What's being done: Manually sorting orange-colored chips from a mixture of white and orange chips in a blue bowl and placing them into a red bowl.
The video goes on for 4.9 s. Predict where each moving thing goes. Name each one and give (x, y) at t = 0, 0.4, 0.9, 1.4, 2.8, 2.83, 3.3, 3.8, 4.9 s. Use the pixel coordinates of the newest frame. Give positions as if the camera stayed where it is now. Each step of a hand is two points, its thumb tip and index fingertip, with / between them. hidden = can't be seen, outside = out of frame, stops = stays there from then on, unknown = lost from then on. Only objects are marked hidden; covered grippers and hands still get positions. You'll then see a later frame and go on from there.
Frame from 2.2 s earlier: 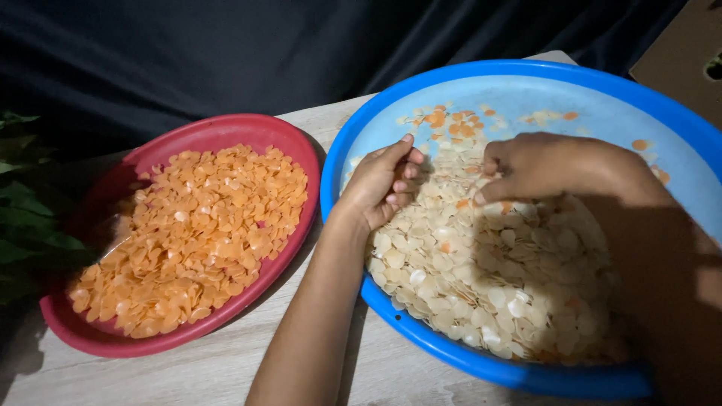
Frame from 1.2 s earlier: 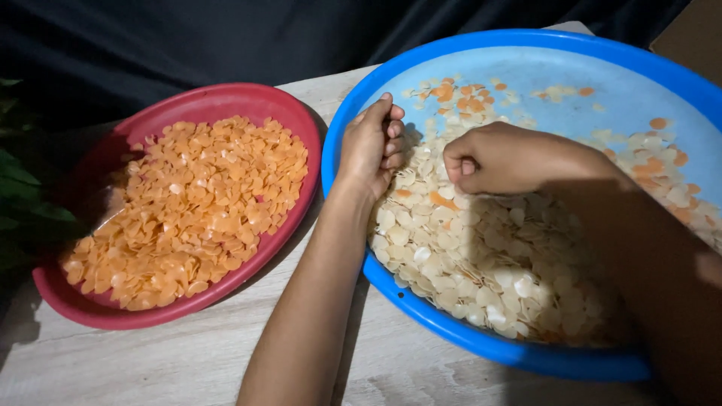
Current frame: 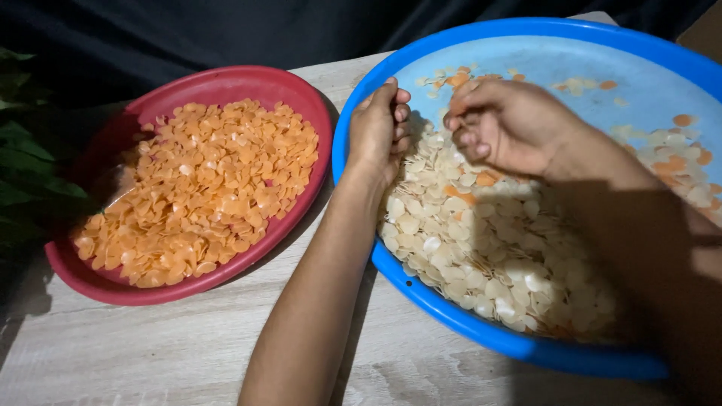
small bunch of orange chips: hidden hidden hidden (489, 174) hidden hidden hidden hidden (438, 166)
left hand: (392, 80)/(406, 97) (396, 82)/(410, 98) (403, 79)/(412, 99) (413, 81)/(421, 101) (414, 83)/(406, 113) (413, 82)/(406, 113) (411, 79)/(415, 110) (412, 80)/(418, 110) (415, 82)/(421, 113)
right hand: (462, 101)/(454, 107) (440, 191)/(459, 192) (457, 155)/(463, 165) (472, 197)/(471, 204) (461, 134)/(454, 152) (465, 128)/(457, 147) (456, 169)/(445, 171) (445, 160)/(435, 171) (425, 177)/(433, 186)

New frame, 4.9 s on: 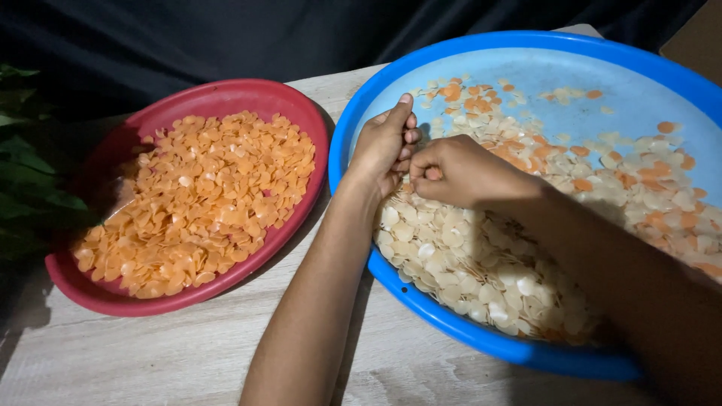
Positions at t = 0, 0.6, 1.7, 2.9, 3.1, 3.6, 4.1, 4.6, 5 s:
small bunch of orange chips: (432, 174) (448, 149) hidden hidden hidden hidden hidden hidden hidden
left hand: (409, 93)/(415, 123) (409, 95)/(418, 121) (409, 101)/(418, 122) (392, 96)/(405, 116) (397, 96)/(410, 118) (389, 104)/(399, 124) (405, 102)/(421, 129) (395, 99)/(404, 124) (396, 100)/(405, 123)
right hand: (420, 184)/(428, 192) (434, 164)/(432, 170) (467, 173)/(455, 160) (425, 189)/(423, 195) (437, 172)/(430, 183) (413, 170)/(402, 170) (431, 150)/(422, 164) (437, 163)/(432, 165) (468, 138)/(465, 143)

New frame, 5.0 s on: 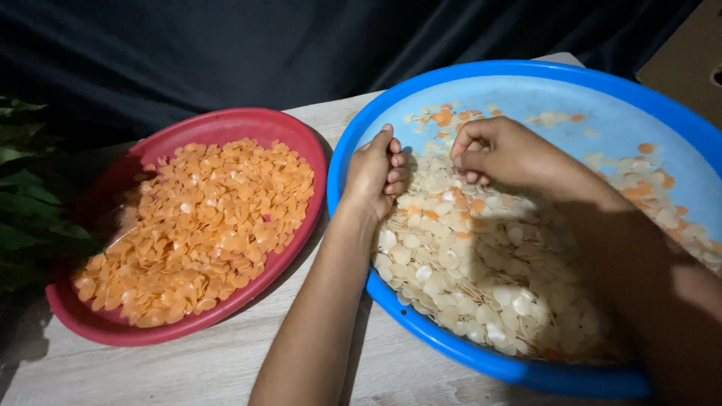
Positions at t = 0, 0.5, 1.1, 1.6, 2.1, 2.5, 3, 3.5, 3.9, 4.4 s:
right hand: (458, 162)/(456, 166) (492, 155)/(480, 159) (464, 165)/(461, 165) (468, 147)/(461, 148) (465, 155)/(459, 157) (460, 150)/(460, 154) (460, 190)/(462, 194) (454, 196)/(455, 195) (452, 166)/(453, 166) (456, 188)/(453, 192)

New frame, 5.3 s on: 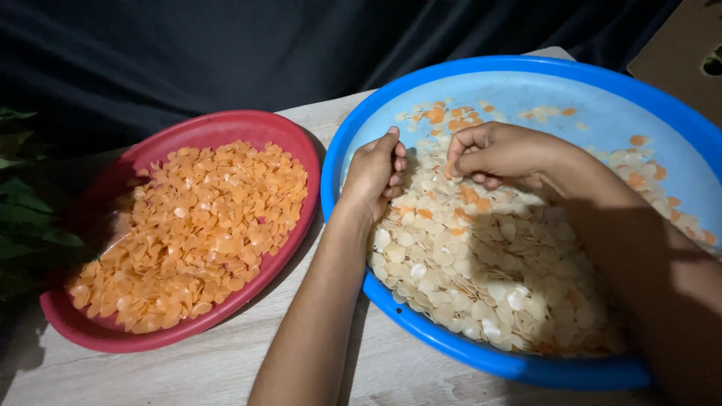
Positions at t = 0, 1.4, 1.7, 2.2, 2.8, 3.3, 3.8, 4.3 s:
handful of orange chips: hidden hidden hidden (408, 179) (386, 153) (386, 152) (406, 161) (382, 149)
orange chip: hidden (406, 212) (406, 212) (406, 212) (406, 212) (409, 184) (402, 158) hidden
left hand: (395, 127)/(405, 151) (398, 128)/(406, 151) (397, 128)/(407, 151) (405, 122)/(436, 168) (383, 119)/(394, 140) (381, 122)/(393, 141) (407, 130)/(418, 154) (378, 119)/(388, 142)
right hand: (458, 174)/(453, 173) (433, 179)/(432, 195) (434, 221)/(433, 221) (438, 127)/(433, 122) (426, 151)/(412, 142) (426, 188)/(421, 191) (417, 151)/(403, 157) (414, 209)/(398, 207)

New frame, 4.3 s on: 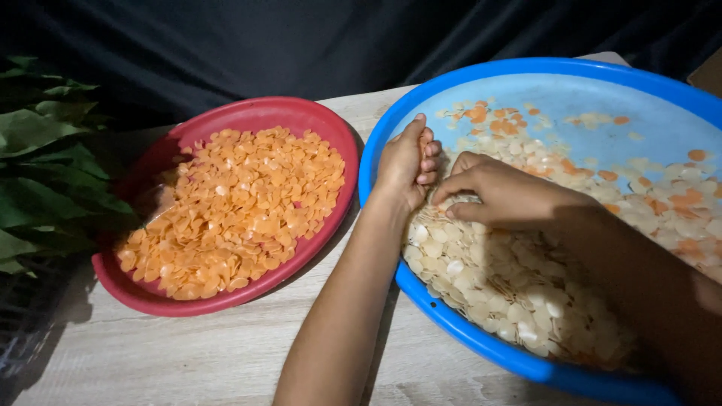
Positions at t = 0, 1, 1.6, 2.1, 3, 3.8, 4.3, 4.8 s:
left hand: (423, 114)/(430, 137) (438, 120)/(445, 143) (444, 122)/(447, 146) (444, 122)/(447, 144) (445, 123)/(448, 145) stops
right hand: (452, 206)/(435, 203) (477, 158)/(473, 173) (487, 200)/(482, 194) (475, 182)/(452, 183) (488, 175)/(477, 190) (484, 184)/(470, 194) (493, 182)/(488, 195) (488, 177)/(484, 203)

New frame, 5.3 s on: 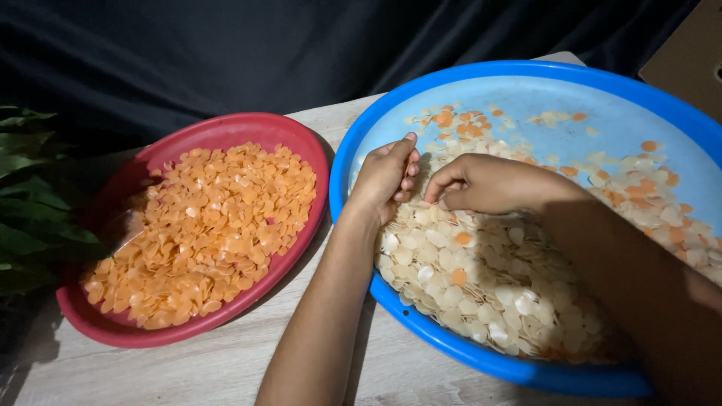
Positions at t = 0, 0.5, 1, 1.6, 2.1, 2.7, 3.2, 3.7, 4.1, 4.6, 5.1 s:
handful of orange chips: hidden hidden hidden hidden hidden (409, 184) (400, 166) (403, 165) stops
left hand: (414, 134)/(417, 156) (413, 134)/(419, 155) (416, 134)/(414, 156) (413, 134)/(418, 155) (413, 135)/(418, 156) (425, 132)/(437, 164) (402, 123)/(409, 151) (405, 125)/(412, 151) (407, 127)/(414, 152) stops
right hand: (447, 199)/(431, 204) (455, 187)/(441, 192) (482, 289)/(460, 282) (461, 161)/(441, 164) (465, 221)/(463, 228) (425, 159)/(405, 126) (445, 227)/(431, 206) (449, 196)/(430, 207) (446, 207)/(427, 210) (448, 203)/(448, 211) (473, 124)/(463, 143)

